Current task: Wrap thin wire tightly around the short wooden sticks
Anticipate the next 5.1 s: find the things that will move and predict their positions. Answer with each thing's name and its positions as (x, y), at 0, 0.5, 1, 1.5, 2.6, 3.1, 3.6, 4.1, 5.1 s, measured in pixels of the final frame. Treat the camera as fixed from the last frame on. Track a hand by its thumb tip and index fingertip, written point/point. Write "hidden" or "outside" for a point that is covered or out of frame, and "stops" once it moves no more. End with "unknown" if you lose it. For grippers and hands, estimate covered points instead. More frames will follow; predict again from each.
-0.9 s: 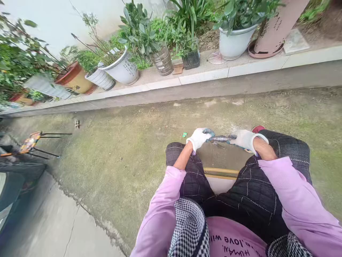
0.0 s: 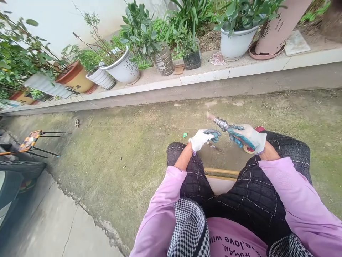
short wooden stick wrapped with wire: (224, 126) (219, 147) (222, 135) (219, 131) (224, 120) (224, 132) (225, 141) (220, 129) (234, 115)
thin metal wire: (220, 128) (213, 143) (216, 135) (216, 129) (219, 126) (215, 143) (219, 141) (216, 130) (223, 124)
left hand: (220, 136)/(219, 136) (214, 139)/(213, 139) (217, 140)/(216, 140) (220, 134)/(218, 129) (215, 135)/(215, 134) (214, 138)/(212, 137) (215, 140)/(214, 141) (218, 134)/(215, 134) (213, 130)/(213, 131)
right hand: (224, 131)/(228, 133) (226, 151)/(230, 152) (221, 133)/(221, 130) (220, 135)/(223, 141) (222, 126)/(225, 127) unknown

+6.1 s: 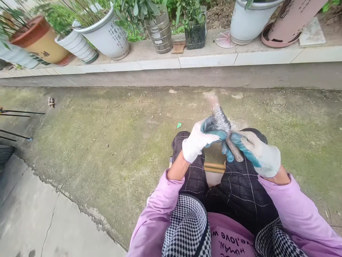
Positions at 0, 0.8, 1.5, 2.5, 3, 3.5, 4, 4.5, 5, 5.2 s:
short wooden stick wrapped with wire: (225, 127) (230, 138) (220, 144) (220, 156) stops
thin metal wire: (221, 121) (234, 133) (237, 147) (227, 143) (222, 147) (223, 144) (226, 146) (224, 153) stops
left hand: (227, 134)/(218, 130) (238, 147)/(222, 141) (221, 136)/(215, 138) (225, 151)/(225, 130) unknown

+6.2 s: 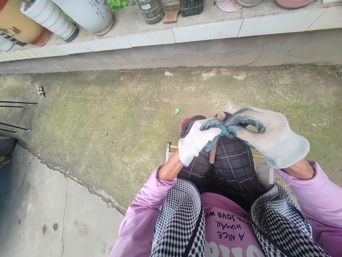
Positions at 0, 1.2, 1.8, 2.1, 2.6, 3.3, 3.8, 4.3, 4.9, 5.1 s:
thin metal wire: (224, 136) (229, 129) (229, 138) (233, 138) (225, 137) (228, 135) (229, 136) (235, 134) (232, 130) (228, 133)
left hand: (227, 131)/(225, 137) (223, 135)/(223, 138) (229, 135)/(227, 146) (232, 141)/(231, 146) (221, 135)/(221, 138) (220, 138)/(224, 140) (219, 141)/(225, 142) (232, 135)/(233, 137) (225, 134)/(223, 131) (224, 134)/(223, 133)
right hand: (231, 126)/(223, 128) (235, 128)/(231, 127) (228, 135)/(231, 135) (233, 135)/(240, 140) (227, 138)/(230, 128) (239, 133)/(229, 130) (241, 133)/(234, 133) (239, 132)/(234, 130) (241, 127)/(236, 125) (236, 133)/(228, 131)

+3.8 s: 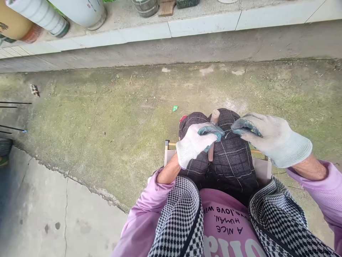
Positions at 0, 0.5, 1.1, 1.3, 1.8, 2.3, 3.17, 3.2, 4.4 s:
thin metal wire: (227, 133) (233, 131) (230, 126) (226, 130) (226, 135) (222, 135) stops
left hand: (217, 137)/(223, 138) (230, 131)/(231, 133) (223, 130)/(221, 127) (222, 131)/(220, 130) (225, 136)/(223, 138) (221, 131)/(218, 132) (219, 131)/(217, 131) (219, 131)/(217, 131) (220, 134)/(219, 135)
right hand: (239, 129)/(232, 129) (237, 128)/(232, 126) (239, 123)/(234, 121) (233, 129)/(226, 127) (223, 128)/(232, 138) (231, 130)/(226, 129) (229, 129)/(223, 127) (228, 130)/(222, 127) (225, 131)/(225, 134)

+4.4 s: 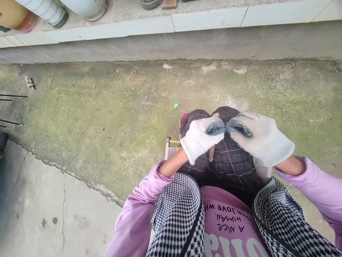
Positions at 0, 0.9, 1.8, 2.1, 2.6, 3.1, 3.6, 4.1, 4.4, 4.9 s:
thin metal wire: (225, 133) (224, 132) (216, 133) (217, 132) (217, 135) (218, 141) (223, 143) (220, 143) (216, 142) (218, 139)
left hand: (223, 132)/(222, 133) (221, 128)/(220, 128) (213, 129)/(214, 128) (212, 130)/(214, 130) (213, 135)/(213, 135) (216, 143)/(215, 139) (221, 141)/(212, 145) (216, 141)/(211, 144) (213, 142)/(210, 144) (214, 142)/(214, 144)
right hand: (228, 128)/(228, 132) (230, 128)/(225, 127) (214, 131)/(212, 125) (214, 136)/(213, 124) (219, 133)/(217, 132) (214, 142)/(224, 139) (222, 140)/(220, 141) (221, 140)/(221, 145) (219, 143)/(214, 142) (215, 138)/(224, 142)

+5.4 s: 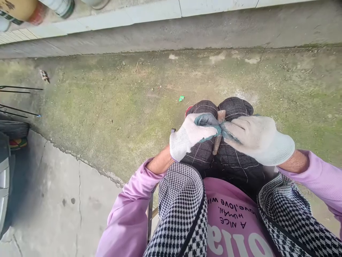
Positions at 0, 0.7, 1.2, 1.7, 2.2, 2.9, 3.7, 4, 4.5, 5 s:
short wooden stick wrapped with wire: (219, 136) (219, 136) (219, 136) (219, 136) (219, 136) (219, 136) (219, 136) (219, 136) (218, 134) (268, 79)
thin metal wire: (221, 130) (225, 131) (226, 129) (224, 127) (214, 128) (218, 131) (218, 136) (216, 139) (216, 140) (234, 123)
left hand: (216, 131)/(215, 135) (219, 136)/(221, 136) (218, 134)/(220, 133) (212, 132)/(211, 132) (208, 133)/(209, 131) (213, 135)/(213, 134) (211, 138)/(214, 138) (210, 143)/(211, 143) (208, 145)/(212, 144) (220, 136)/(221, 134)
right hand: (223, 131)/(224, 134) (227, 135)/(231, 141) (232, 130)/(237, 138) (233, 129)/(231, 119) (232, 128)/(227, 112) (224, 129)/(220, 130) (219, 137)/(221, 139) (217, 145)/(220, 147) (221, 116)/(216, 111) (298, 51)/(310, 51)

